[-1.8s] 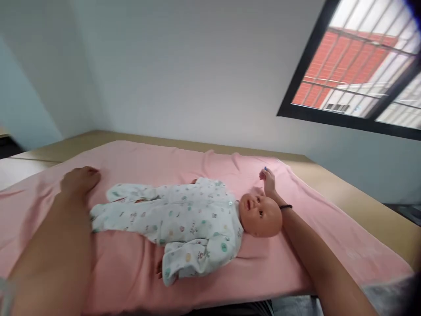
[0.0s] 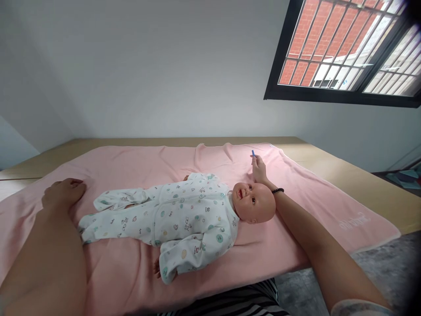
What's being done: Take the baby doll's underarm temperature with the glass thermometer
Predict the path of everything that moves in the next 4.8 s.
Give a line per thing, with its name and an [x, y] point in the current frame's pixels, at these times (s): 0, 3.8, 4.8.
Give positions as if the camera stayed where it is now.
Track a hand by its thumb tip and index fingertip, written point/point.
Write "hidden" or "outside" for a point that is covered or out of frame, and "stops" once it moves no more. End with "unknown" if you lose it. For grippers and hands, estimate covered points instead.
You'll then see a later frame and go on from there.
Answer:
left hand: [84, 181]/[78, 182] [88, 189]/[82, 188] [87, 190]/[80, 188]

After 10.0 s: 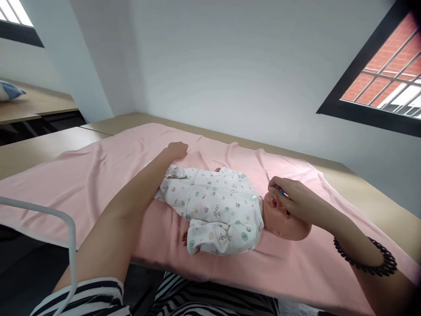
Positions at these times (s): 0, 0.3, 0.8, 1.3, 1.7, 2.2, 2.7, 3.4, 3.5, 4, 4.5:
glass thermometer: [270, 182] [273, 182] [274, 184] [270, 186] hidden hidden hidden [275, 155] [271, 156] [254, 168] [248, 171]
clear plastic thermometer tube: hidden hidden hidden hidden hidden hidden [198, 138] [246, 174] stops
blue thermometer case cap: [282, 192] [285, 190] [289, 187] [285, 186] [287, 189] [280, 177] [268, 185] [282, 161] [278, 162] [272, 167] [280, 155]
left hand: [186, 154]/[185, 153] [186, 155]/[184, 153] [187, 155]/[183, 154] [187, 155]/[184, 154] [187, 160]/[184, 155] [186, 154]/[184, 152] [199, 141]/[198, 140] [252, 178]/[249, 177] stops
right hand: [273, 189]/[276, 196] [274, 187]/[276, 194] [274, 190]/[273, 190] [272, 192]/[271, 193] [272, 192]/[271, 189] [268, 186]/[269, 187] [264, 198]/[264, 196] [269, 158]/[268, 160] [267, 160]/[267, 161] [264, 175]/[258, 162] [273, 153]/[261, 152]

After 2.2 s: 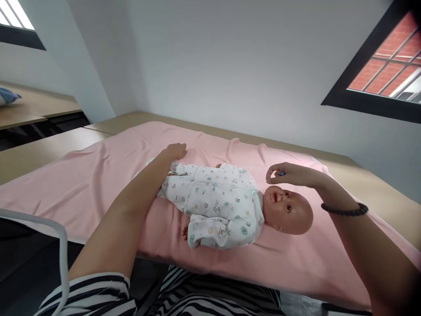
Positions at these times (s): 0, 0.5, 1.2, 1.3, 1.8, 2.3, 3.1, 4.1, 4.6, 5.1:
glass thermometer: hidden hidden [274, 150] [271, 152] [254, 164] [248, 168] [243, 170] [248, 169] [252, 172] [243, 161]
clear plastic thermometer tube: hidden [198, 135] [246, 170] [246, 170] [246, 170] [245, 169] [242, 171] [246, 169] [251, 172] [243, 161]
blue thermometer case cap: [281, 173] [269, 181] [281, 156] [278, 158] [272, 162] [280, 150] [262, 160] [263, 167] [265, 172] [240, 151]
left hand: [187, 152]/[185, 150] [199, 139]/[198, 138] [252, 174]/[248, 174] [253, 174]/[249, 174] [252, 174]/[250, 173] [252, 174]/[250, 173] [251, 174]/[254, 171] [249, 173]/[254, 172] [250, 176]/[257, 174] [249, 165]/[246, 163]
right hand: [268, 182]/[269, 184] [264, 195]/[264, 192] [268, 154]/[268, 156] [266, 155]/[267, 156] [264, 171]/[258, 158] [272, 149]/[261, 148] [262, 159]/[255, 159] [259, 171]/[254, 169] [260, 176]/[256, 175] [262, 172]/[259, 157]

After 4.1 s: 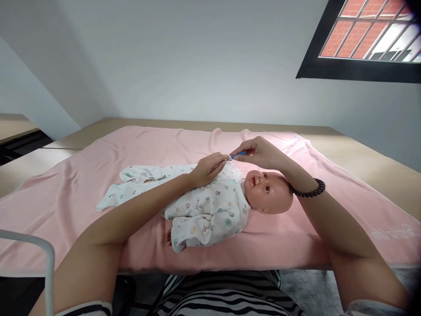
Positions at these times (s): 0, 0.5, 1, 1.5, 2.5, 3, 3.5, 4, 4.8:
glass thermometer: [224, 160] [229, 163] [218, 153] [227, 156] [309, 118] [253, 134] [253, 131] [362, 137] [285, 129]
clear plastic thermometer tube: [224, 161] [228, 163] [218, 153] [226, 156] [310, 118] [252, 135] [251, 132] [366, 138] [284, 130]
blue thermometer case cap: [238, 155] [242, 160] [213, 142] [240, 152] [296, 119] [268, 127] [270, 127] [315, 124] [294, 119]
left hand: [226, 164]/[233, 161] [228, 167]/[235, 163] [225, 156]/[223, 154] [227, 159]/[230, 153] [226, 161]/[224, 168] [227, 163]/[224, 172] [154, 149]/[151, 151] [150, 154]/[148, 155] [150, 154]/[148, 156]
right hand: [235, 160]/[231, 159] [237, 165]/[234, 164] [238, 161]/[233, 145] [237, 154]/[236, 157] [287, 118]/[283, 124] [269, 127]/[273, 128] [277, 124]/[280, 124] [299, 120]/[290, 130] [291, 115]/[287, 120]

